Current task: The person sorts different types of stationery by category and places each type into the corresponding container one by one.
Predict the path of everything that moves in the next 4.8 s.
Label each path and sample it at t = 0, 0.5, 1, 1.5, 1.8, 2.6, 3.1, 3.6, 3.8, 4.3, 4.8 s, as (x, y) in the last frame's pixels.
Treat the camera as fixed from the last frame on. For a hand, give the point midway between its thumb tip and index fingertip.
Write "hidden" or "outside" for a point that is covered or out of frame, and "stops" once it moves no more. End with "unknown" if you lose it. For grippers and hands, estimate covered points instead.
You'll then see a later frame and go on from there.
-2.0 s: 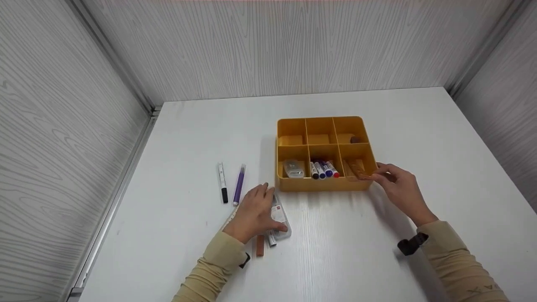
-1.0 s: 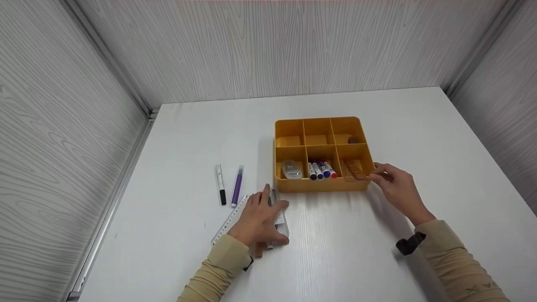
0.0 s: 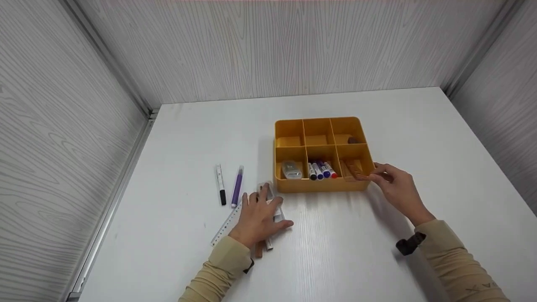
clear plastic case: (275, 210) (274, 205) (275, 205) (275, 205) (272, 204) (265, 186) (262, 171) (273, 161) (280, 161) (291, 166) (295, 169)
left hand: (284, 206) (272, 192) (271, 191) (270, 191) (267, 188) (264, 183) (259, 168) (273, 156) (279, 160) (290, 163) (292, 160)

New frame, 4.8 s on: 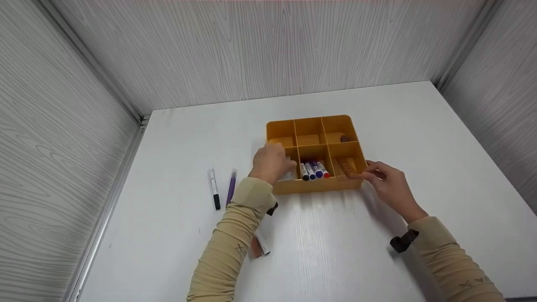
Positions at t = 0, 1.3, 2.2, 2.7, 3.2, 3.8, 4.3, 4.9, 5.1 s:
clear plastic case: (288, 170) (280, 169) stops
white marker with black cap and black end: (263, 242) (263, 242) (263, 242) (263, 242) (263, 242) (258, 237) (256, 231) (248, 210) (245, 205)
left hand: (284, 161) (275, 154) (252, 170) (247, 199) (249, 219) (258, 217) (257, 211) (252, 192) (250, 186)

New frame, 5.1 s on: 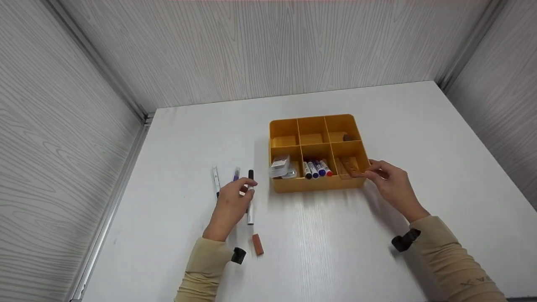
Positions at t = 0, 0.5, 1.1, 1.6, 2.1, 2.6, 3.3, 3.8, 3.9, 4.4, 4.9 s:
white marker with black cap and black end: (251, 198) (245, 182) (263, 168) (286, 164) (304, 167) (313, 176) (329, 173) hidden hidden hidden hidden
left hand: (253, 184) (248, 171) (266, 165) (288, 162) (305, 163) (316, 164) (326, 159) (332, 159) (333, 158) (333, 158) (339, 169)

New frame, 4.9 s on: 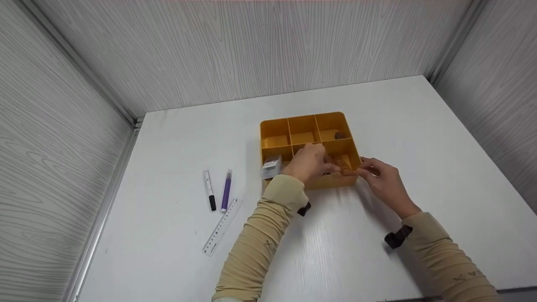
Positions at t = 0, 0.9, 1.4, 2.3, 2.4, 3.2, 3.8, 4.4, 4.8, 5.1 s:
purple pen: (227, 191) (227, 191) (227, 191) (227, 191) (227, 191) (227, 191) (227, 186) (230, 183) (231, 183) (232, 177)
left hand: (331, 168) (325, 167) (317, 159) (260, 148) (251, 148) (225, 174) (224, 182) (226, 183) (227, 184) (228, 176)

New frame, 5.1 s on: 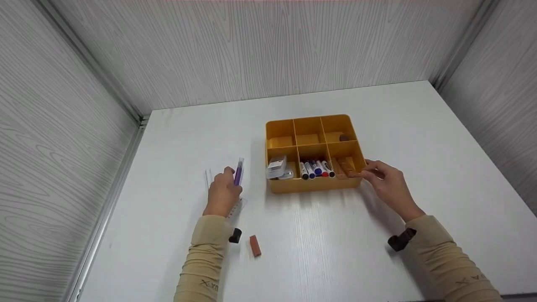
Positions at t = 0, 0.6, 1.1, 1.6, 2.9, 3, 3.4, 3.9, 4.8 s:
purple pen: (238, 176) (245, 160) (261, 151) (289, 151) hidden hidden hidden hidden (304, 165)
left hand: (233, 175) (240, 160) (255, 154) (281, 157) (304, 164) (305, 163) (309, 160) (303, 158) (259, 144)

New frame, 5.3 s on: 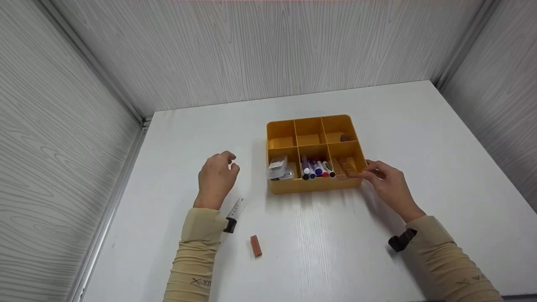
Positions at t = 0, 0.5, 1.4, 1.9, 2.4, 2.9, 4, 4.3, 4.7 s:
white marker with black cap: (216, 191) (216, 191) (210, 190) (211, 190) (218, 179) (225, 166) (264, 148) (278, 147) (298, 149)
left hand: (231, 157) (214, 171) (209, 192) (210, 192) (216, 183) (223, 172) (253, 155) (264, 155) (281, 155)

